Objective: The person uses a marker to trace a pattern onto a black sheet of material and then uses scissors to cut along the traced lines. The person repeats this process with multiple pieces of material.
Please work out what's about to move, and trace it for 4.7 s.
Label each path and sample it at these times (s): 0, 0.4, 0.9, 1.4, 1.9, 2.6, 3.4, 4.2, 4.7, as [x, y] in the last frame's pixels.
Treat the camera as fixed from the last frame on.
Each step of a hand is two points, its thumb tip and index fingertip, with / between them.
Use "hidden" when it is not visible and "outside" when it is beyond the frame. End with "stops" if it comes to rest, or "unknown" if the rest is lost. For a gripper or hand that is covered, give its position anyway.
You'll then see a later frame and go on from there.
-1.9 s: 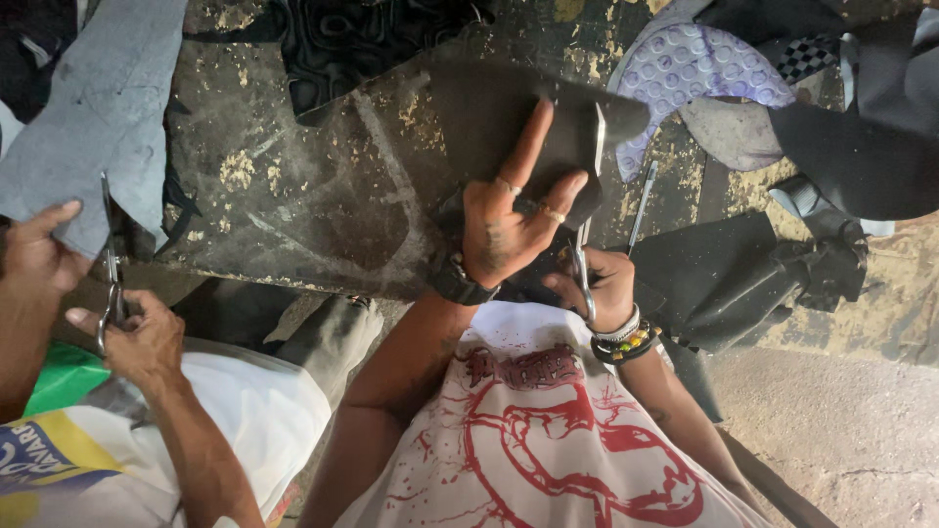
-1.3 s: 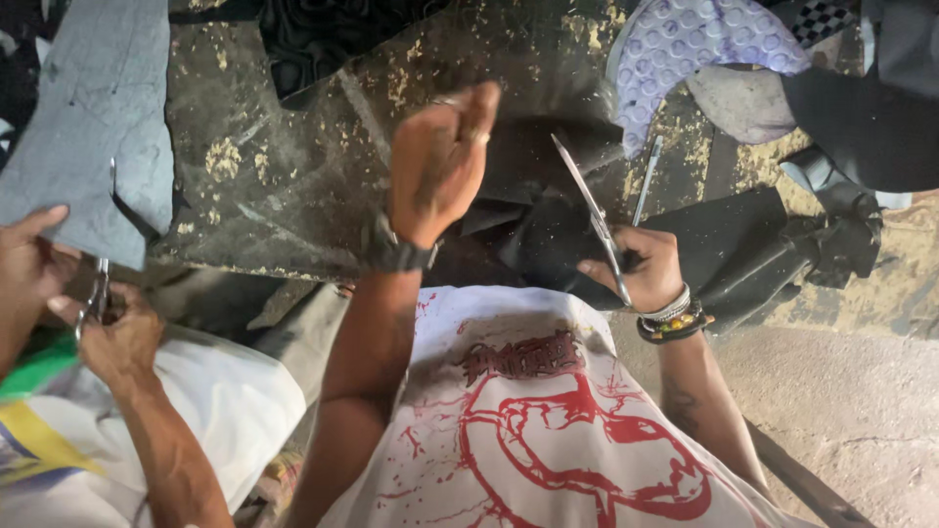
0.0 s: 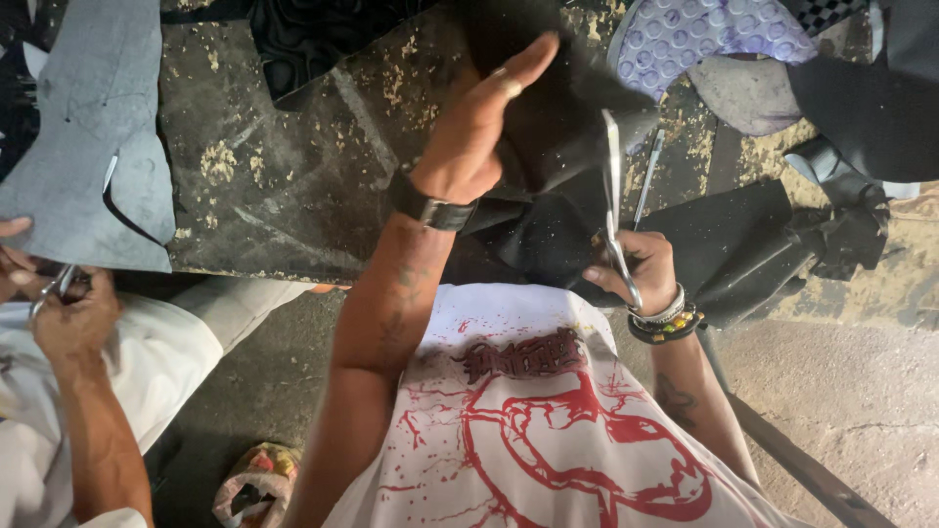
large metal scissors: [612, 220] [660, 221] [674, 217] [665, 211] [664, 202] [676, 210] [692, 211] [658, 225] [654, 222]
black pattern piece of material: [565, 103] [682, 64] [720, 55] [717, 59] [713, 63] [671, 79] [709, 99] [682, 90] [679, 80]
left hand: [524, 68]/[534, 52] outside outside [681, 19]/outside [682, 54]/[699, 49] [612, 105]/[598, 102] [595, 192]/[658, 127] [643, 159]/[698, 41] [636, 152]/[679, 22]
right hand: [590, 271]/[602, 262] [620, 269]/[634, 267] [626, 261]/[638, 266] [608, 255]/[623, 264] [591, 245]/[603, 256] [605, 259]/[614, 259] [648, 266]/[663, 271] [621, 281]/[640, 282] [618, 274]/[637, 279]

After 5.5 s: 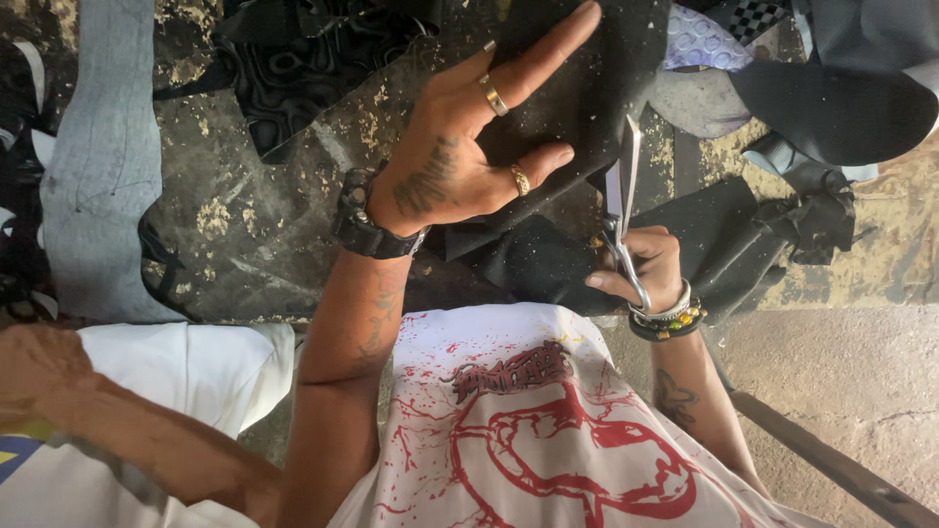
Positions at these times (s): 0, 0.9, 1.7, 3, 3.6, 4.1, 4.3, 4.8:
black pattern piece of material: [584, 95] [593, 103] [598, 124] [629, 109] [642, 111] [605, 143] [597, 139] [581, 139]
left hand: [567, 156]/[570, 38] [574, 167]/[588, 67] [597, 194]/[610, 109] [598, 213]/[602, 146] [590, 219]/[605, 161] [535, 220]/[589, 172] [529, 219]/[584, 167] [525, 215]/[570, 160]
right hand: [591, 280]/[614, 273] [575, 270]/[598, 269] [554, 265]/[569, 271] [547, 266]/[556, 265] [559, 277]/[569, 274] [605, 304]/[612, 279] [597, 301]/[613, 277] [597, 308]/[603, 282]

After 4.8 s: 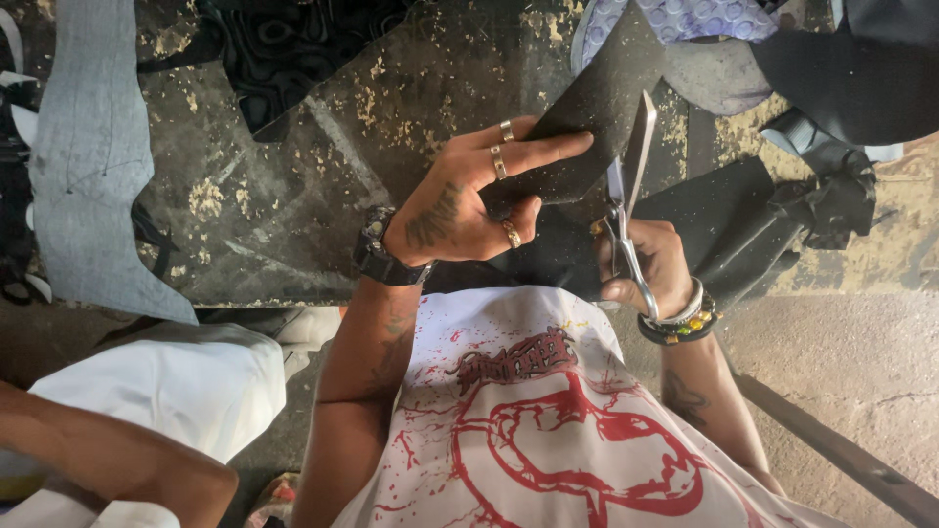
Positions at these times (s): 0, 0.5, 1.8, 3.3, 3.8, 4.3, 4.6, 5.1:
large metal scissors: [619, 214] [611, 213] [594, 179] [588, 197] [590, 188] [590, 193] [603, 192] [593, 203]
black pattern piece of material: [594, 114] [578, 112] [585, 67] [522, 58] [516, 67] [510, 70] [555, 74] [538, 91]
left hand: [531, 197]/[582, 138] [537, 193]/[577, 139] [536, 152]/[566, 96] [550, 87]/[510, 14] [558, 101]/[522, 22] [572, 123]/[539, 41] [585, 151]/[552, 67] [569, 141]/[537, 66]
right hand: [605, 295]/[610, 267] [630, 305]/[596, 284] [559, 240]/[588, 244] [579, 274]/[566, 242] [567, 259]/[582, 248] [558, 254]/[576, 253] [564, 246]/[580, 241] [556, 251]/[569, 252]

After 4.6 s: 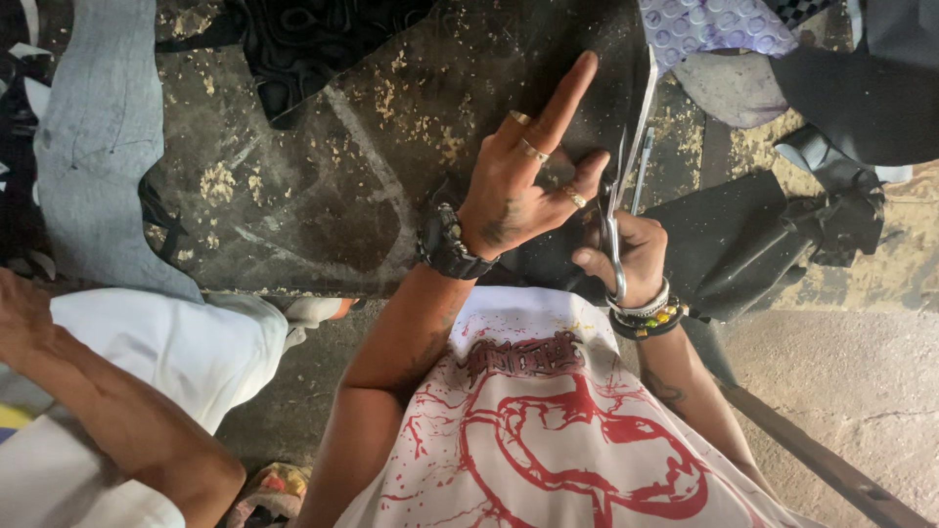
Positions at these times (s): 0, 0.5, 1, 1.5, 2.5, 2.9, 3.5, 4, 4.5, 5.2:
large metal scissors: [615, 198] [604, 208] [613, 203] [621, 203] [625, 201] [634, 202] [628, 219] [631, 219] [639, 225] [641, 233]
black pattern piece of material: [580, 81] [560, 95] [573, 91] [586, 97] [614, 92] [623, 101] [614, 104] [604, 111] [589, 130] [629, 116]
left hand: [602, 158]/[579, 74] [587, 146]/[562, 72] [596, 165]/[555, 79] [590, 163]/[567, 80] [585, 165]/[563, 83] [573, 188]/[576, 110] [564, 176]/[550, 91] [554, 191]/[561, 107] [559, 177]/[572, 122] [566, 180]/[588, 104]
right hand: [573, 249]/[588, 245] [565, 253]/[577, 255] [572, 251]/[589, 253] [575, 247]/[591, 251] [571, 242]/[592, 252] [583, 247]/[603, 252] [572, 266]/[593, 265] [580, 264]/[600, 266] [591, 263]/[615, 265] [588, 266]/[611, 253]

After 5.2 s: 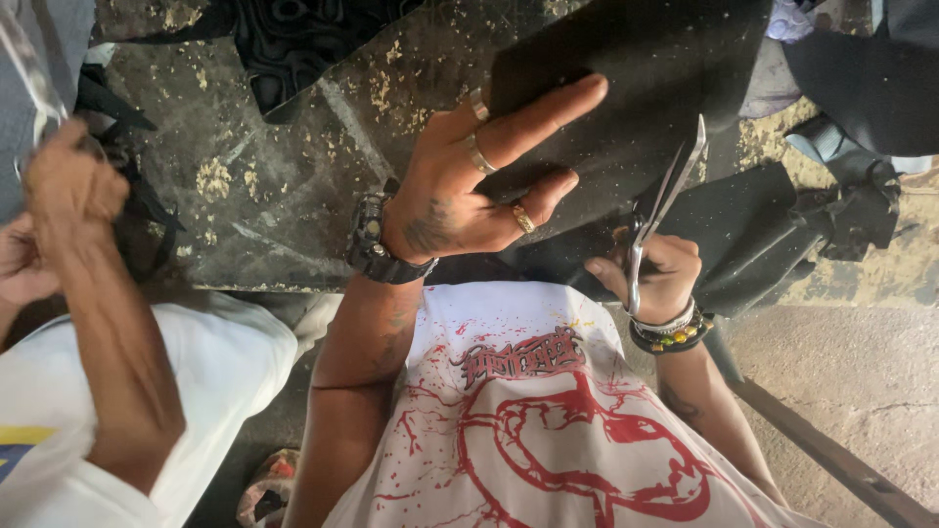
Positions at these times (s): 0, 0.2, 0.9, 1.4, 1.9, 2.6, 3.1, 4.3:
large metal scissors: [646, 227] [649, 228] [635, 237] [636, 231] [634, 229] [633, 229] [630, 228] [631, 201]
black pattern piece of material: [631, 110] [632, 125] [626, 128] [624, 134] [619, 142] [625, 128] [612, 148] [591, 179]
left hand: [565, 176]/[587, 98] [562, 188]/[595, 124] [582, 167]/[590, 83] [581, 181]/[595, 100] [575, 182]/[593, 109] [597, 190]/[621, 109] [598, 188]/[613, 107] [591, 228]/[607, 115]
right hand: [591, 262]/[614, 248] [596, 265]/[620, 250] [596, 309]/[601, 282] [591, 290]/[601, 266] [585, 273]/[612, 270] [579, 263]/[606, 262] [578, 266]/[602, 262] [576, 261]/[581, 223]

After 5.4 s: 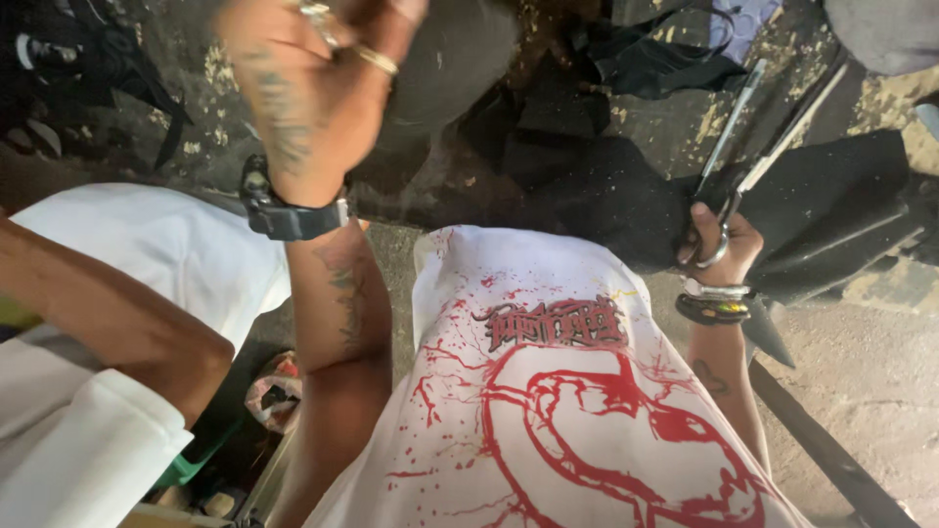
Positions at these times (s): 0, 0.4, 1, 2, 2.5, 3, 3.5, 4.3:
large metal scissors: [750, 179] [763, 174] [777, 164] [726, 172] [773, 166] [812, 153] [786, 141] [777, 135]
black pattern piece of material: [440, 66] [360, 75] [370, 127] stops
black sheet of material: [572, 173] [572, 173] [572, 173] hidden hidden [674, 158] [649, 154] [640, 135]
left hand: outside/[335, 26] [364, 120]/[333, 118] [413, 157]/[389, 148] unknown
right hand: [701, 203]/[697, 225] [717, 199]/[713, 216] [737, 188]/[731, 198] [690, 201]/[690, 217] [731, 204]/[730, 215] [758, 183]/[756, 195] [736, 177]/[738, 185] [727, 178]/[734, 188]

